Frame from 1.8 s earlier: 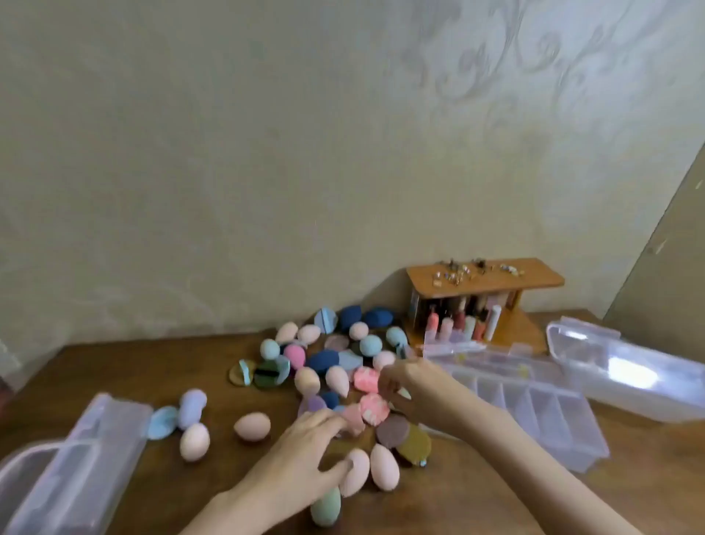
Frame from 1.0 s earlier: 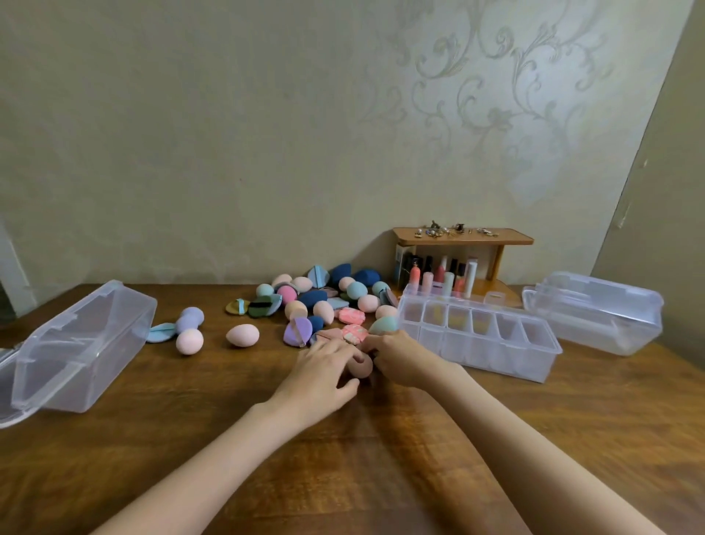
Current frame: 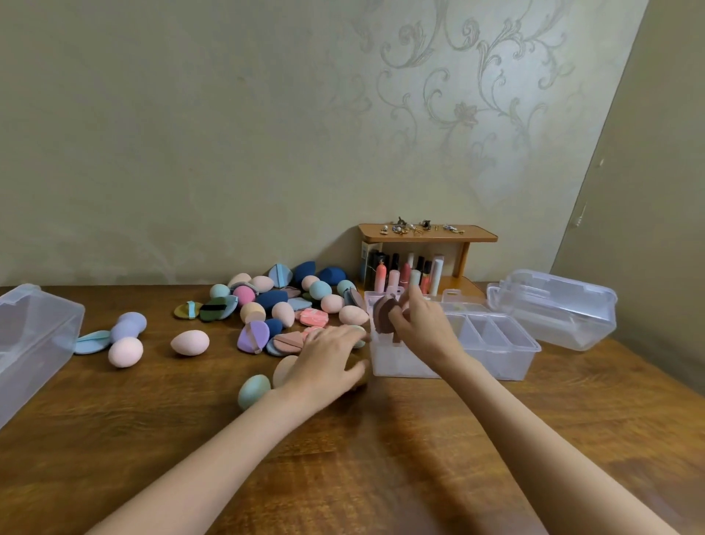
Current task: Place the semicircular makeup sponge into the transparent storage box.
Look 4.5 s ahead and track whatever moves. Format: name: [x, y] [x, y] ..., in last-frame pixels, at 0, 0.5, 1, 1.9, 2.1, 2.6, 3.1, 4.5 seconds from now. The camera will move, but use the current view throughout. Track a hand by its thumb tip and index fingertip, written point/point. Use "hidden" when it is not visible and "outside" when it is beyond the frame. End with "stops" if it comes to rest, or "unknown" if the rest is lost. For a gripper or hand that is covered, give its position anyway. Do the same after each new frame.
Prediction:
brown flat makeup puff: [384, 314] hidden hidden hidden hidden hidden hidden [379, 340]
olive flat makeup puff: hidden hidden [350, 370] [395, 319] [396, 319] [396, 319] [399, 321] [388, 338]
pale pink egg sponge: [322, 372] [322, 372] [322, 372] [322, 372] [322, 372] [322, 372] [322, 372] outside
peach egg sponge: [285, 371] [285, 371] [290, 381] [223, 354] stops
left hand: [369, 352]/[374, 323] [374, 345]/[392, 317] [359, 336]/[390, 333] [341, 355]/[374, 330] [344, 356]/[376, 328] [357, 371]/[385, 336] [360, 373]/[387, 337] [276, 459]/[289, 434]
right hand: [394, 304]/[401, 294] [386, 328]/[395, 328] [355, 408]/[339, 396] [391, 314]/[401, 290] [370, 322]/[376, 297] [398, 307]/[403, 301] [396, 318]/[405, 311] outside

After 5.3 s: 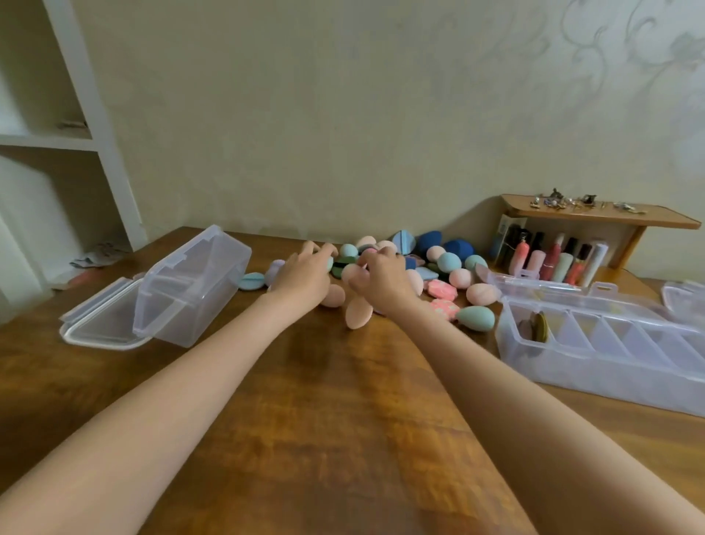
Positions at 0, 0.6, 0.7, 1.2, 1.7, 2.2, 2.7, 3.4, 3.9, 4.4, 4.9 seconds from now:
clear divided storage box: [608, 347] [608, 347] [608, 347] [625, 353] [404, 324] [365, 347] [356, 348] stops
dark green puff with ribbon: [482, 379] [482, 379] [482, 379] [482, 379] [482, 379] [482, 379] [384, 283] [284, 331] [283, 350] stops
left hand: [320, 268]/[334, 249] [439, 280]/[444, 267] [485, 287]/[486, 276] [543, 310]/[555, 287] [360, 274]/[340, 281] [309, 327]/[295, 324] [299, 324]/[296, 320] [269, 324]/[279, 321] [272, 340]/[281, 327] [325, 292]/[327, 289] [365, 302]/[371, 294]
right hand: [358, 271]/[361, 268] [479, 268]/[478, 261] [545, 276]/[548, 270] [678, 344]/[687, 343] [449, 297]/[463, 283] [461, 329]/[463, 329] [382, 264]/[390, 252] [274, 320]/[280, 315] [294, 319]/[274, 310] [395, 264]/[361, 260] [412, 259]/[404, 259]

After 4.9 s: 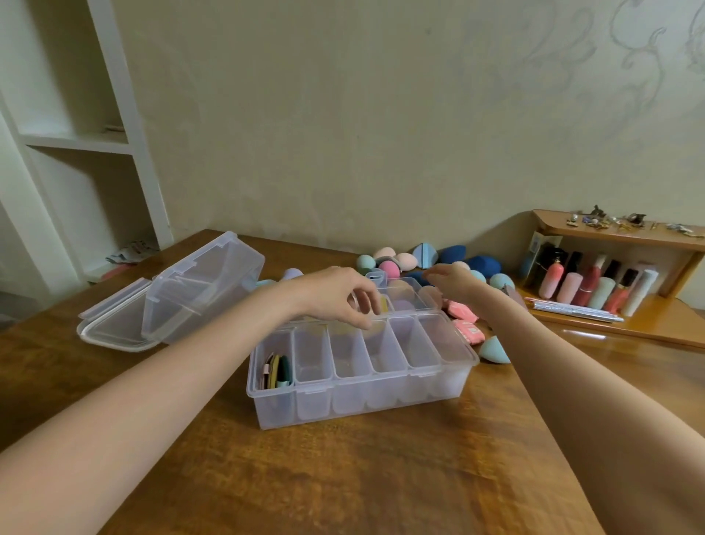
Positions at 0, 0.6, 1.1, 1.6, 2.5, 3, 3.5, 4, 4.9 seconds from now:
gray-mauve flat makeup puff: [514, 296] hidden hidden [389, 267] [299, 355] hidden hidden hidden hidden
coral pink flat makeup puff: [468, 331] [468, 331] [468, 331] hidden hidden [472, 334] [465, 284] [414, 317] [309, 384]
coral pink flat makeup puff: [460, 312] [460, 312] [460, 312] [460, 312] [460, 312] [460, 312] [460, 312] [460, 312] [389, 334]
left hand: [374, 324]/[382, 314] [326, 322]/[332, 322] [413, 315]/[422, 311] [323, 326]/[327, 327] [296, 343]/[312, 340] [319, 358]/[311, 358] [316, 354]/[326, 339] [305, 345]/[320, 340] [322, 357]/[327, 351]
right hand: [431, 277]/[422, 276] [454, 291]/[464, 285] [491, 298]/[493, 296] [392, 246]/[396, 238] [308, 354]/[299, 345] [468, 312]/[477, 307] [470, 264]/[472, 257] [313, 340]/[312, 334] [450, 291]/[464, 291]

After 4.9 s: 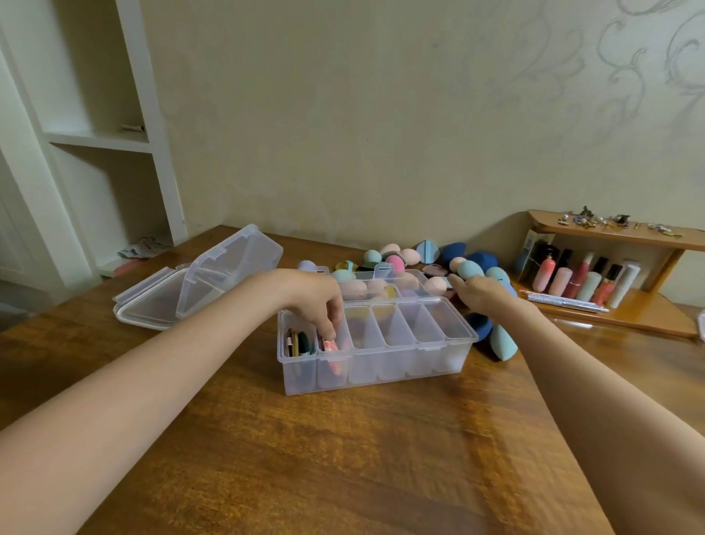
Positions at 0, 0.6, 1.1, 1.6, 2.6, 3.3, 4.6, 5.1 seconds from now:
coral pink flat makeup puff: [391, 319] [340, 328] [334, 338] stops
left hand: [340, 334]/[343, 330] [337, 330]/[329, 334] [321, 321]/[322, 316] [322, 320]/[329, 304] [338, 331]/[332, 311] [333, 334]/[335, 317] [366, 313]/[372, 307] [364, 305]/[371, 307]
right hand: [452, 280]/[465, 282] [339, 303]/[344, 294] [336, 322]/[331, 324] [328, 331]/[330, 320] [336, 338]/[338, 319] [339, 339]/[333, 317] [441, 287]/[441, 276] [446, 287]/[454, 276]

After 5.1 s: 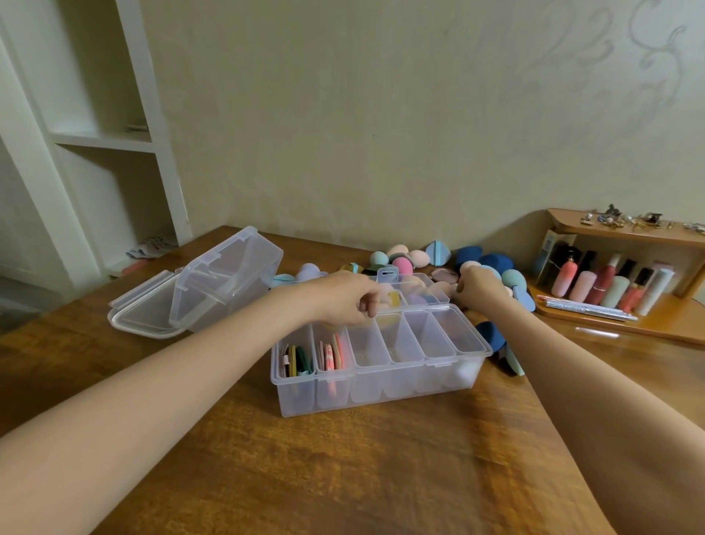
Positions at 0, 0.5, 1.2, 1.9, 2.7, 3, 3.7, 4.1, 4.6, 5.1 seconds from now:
light blue flat makeup puff: hidden [435, 267] [371, 334] hidden hidden hidden [349, 353] stops
dusty pink flat makeup puff: hidden [479, 315] [479, 315] [428, 320] [362, 326] [360, 349] [362, 353] hidden hidden hidden
dark blue flat makeup puff: hidden hidden hidden hidden hidden hidden hidden hidden [375, 317] [367, 342]
left hand: [367, 314]/[374, 317] [365, 313]/[377, 307] [361, 315]/[375, 321] [359, 329]/[365, 347] [360, 339]/[367, 333] [353, 340]/[370, 349] [365, 337]/[364, 344] [374, 361]/[366, 352] [358, 348]/[361, 344] [356, 338]/[360, 340]
right hand: [457, 292]/[465, 279] [445, 258]/[443, 266] [357, 323]/[365, 325] [452, 312]/[451, 303] [364, 334]/[370, 330] [361, 340]/[356, 338] [458, 305]/[454, 301] [453, 306]/[454, 306] [384, 300]/[392, 312] [362, 327]/[363, 325]

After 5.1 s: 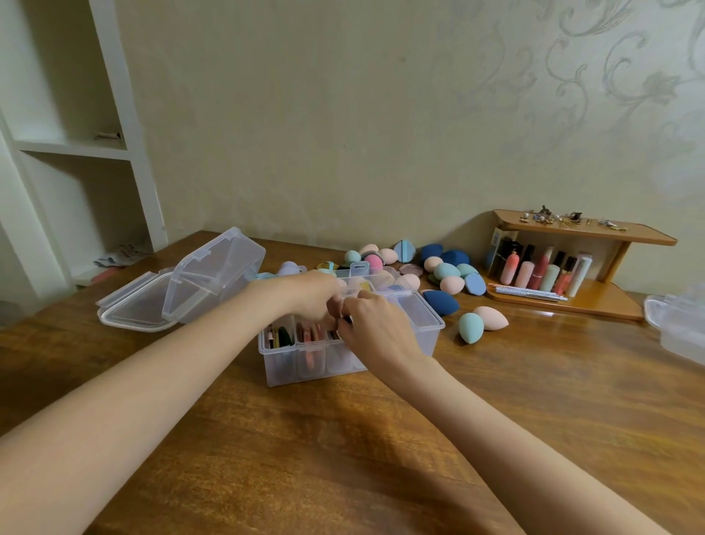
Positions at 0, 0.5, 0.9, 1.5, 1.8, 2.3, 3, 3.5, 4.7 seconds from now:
rosy brown flat makeup puff: hidden hidden hidden [421, 279] [388, 269] [357, 303] [342, 319] [344, 323] [348, 331]
left hand: [335, 320]/[338, 322] [333, 296]/[339, 299] [359, 308]/[361, 303] [359, 306]/[365, 307] [351, 309]/[358, 305] [339, 315]/[352, 314] [335, 321]/[342, 326] [332, 316]/[330, 321] [364, 286]/[364, 285]
right hand: [340, 307]/[341, 307] [341, 312]/[337, 301] [441, 275]/[441, 277] [417, 277]/[422, 270] [383, 262]/[385, 255] [356, 286]/[359, 276] [344, 319]/[343, 315] [346, 325]/[342, 321] [429, 254]/[426, 258]

